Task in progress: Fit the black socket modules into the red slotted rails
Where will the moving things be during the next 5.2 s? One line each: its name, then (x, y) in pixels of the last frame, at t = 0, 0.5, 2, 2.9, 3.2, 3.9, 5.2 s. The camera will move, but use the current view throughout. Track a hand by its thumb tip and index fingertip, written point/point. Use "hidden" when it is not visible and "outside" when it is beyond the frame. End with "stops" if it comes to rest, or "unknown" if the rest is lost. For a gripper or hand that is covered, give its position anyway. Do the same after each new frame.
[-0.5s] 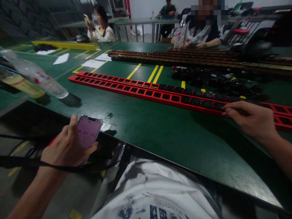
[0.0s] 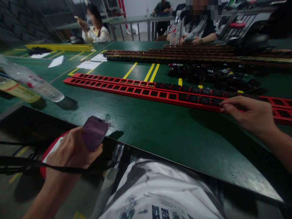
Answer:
smartphone: (93, 135) (94, 138) (96, 138) (55, 149) (55, 151) hidden hidden
left hand: (100, 142)/(88, 125) (101, 146)/(89, 133) (101, 148)/(93, 139) (56, 146)/(42, 147) (67, 142)/(50, 145) (132, 80)/(131, 80) (193, 107)/(195, 92)
right hand: (224, 105)/(221, 105) (223, 105)/(221, 104) (224, 105)/(221, 105) (222, 106)/(220, 104) (223, 105)/(220, 103) (221, 109)/(215, 111) (216, 114)/(211, 115)

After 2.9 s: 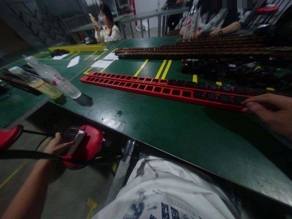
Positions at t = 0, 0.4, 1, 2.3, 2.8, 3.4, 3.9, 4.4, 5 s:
left hand: (75, 137)/(64, 138) (84, 135)/(70, 137) (145, 77)/(143, 77) (210, 106)/(213, 90) (210, 105)/(212, 90) (211, 105)/(216, 99) (212, 105)/(212, 101) stops
right hand: (247, 105)/(245, 103) (248, 104)/(245, 102) (247, 109)/(238, 111) (239, 114)/(232, 115) (240, 113)/(233, 114) (239, 113)/(233, 114) stops

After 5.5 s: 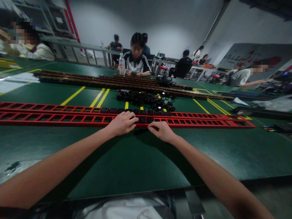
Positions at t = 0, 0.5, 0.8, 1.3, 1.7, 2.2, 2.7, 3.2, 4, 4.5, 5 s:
right hand: (149, 128)/(147, 129) (149, 128)/(147, 129) (149, 128)/(147, 129) (149, 128)/(147, 129) (149, 128)/(147, 129) (149, 128)/(147, 130) (149, 128)/(147, 129) (149, 128)/(147, 129) (149, 128)/(147, 129) (153, 123)/(151, 122) (151, 126)/(150, 121)

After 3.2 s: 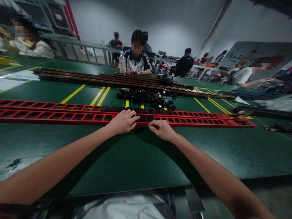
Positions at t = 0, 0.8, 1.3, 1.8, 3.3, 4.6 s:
left hand: (136, 123)/(139, 117) (136, 123)/(137, 118) (135, 123)/(138, 118) (135, 123)/(136, 118) (136, 123)/(144, 116) (127, 113)/(131, 109)
right hand: (149, 127)/(147, 128) (149, 127)/(147, 128) (154, 122)/(152, 121) (151, 125)/(151, 120) (153, 121)/(151, 117) (134, 115)/(130, 108)

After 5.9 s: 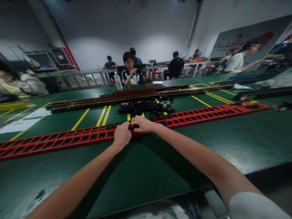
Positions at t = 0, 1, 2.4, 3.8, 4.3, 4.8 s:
black socket module: hidden hidden hidden (137, 118) (137, 119) (124, 123)
left hand: (127, 130)/(131, 128) (129, 129)/(132, 128) (135, 133)/(139, 140) unknown
right hand: (133, 130)/(134, 130) (149, 112)/(146, 110) (137, 116)/(134, 116) (136, 114)/(134, 114) (136, 116)/(134, 116) (127, 121)/(127, 118)

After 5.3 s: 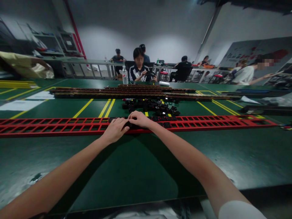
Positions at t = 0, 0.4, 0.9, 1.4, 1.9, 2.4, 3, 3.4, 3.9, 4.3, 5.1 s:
black socket module: (128, 123) (126, 124) (126, 124) (123, 125) (124, 125) (123, 126) (122, 125) (122, 126) (123, 126) stops
left hand: (128, 126)/(130, 122) (128, 127)/(129, 120) (128, 130)/(129, 119) (129, 127)/(124, 122) (127, 128)/(128, 121) (126, 127)/(128, 123) (127, 126)/(126, 123) (126, 125)/(126, 124) (127, 126)/(127, 125) (128, 128)/(127, 129) (128, 128)/(127, 129)
right hand: (129, 120)/(130, 123) (128, 119)/(129, 121) (144, 107)/(143, 109) (141, 109)/(140, 112) stops

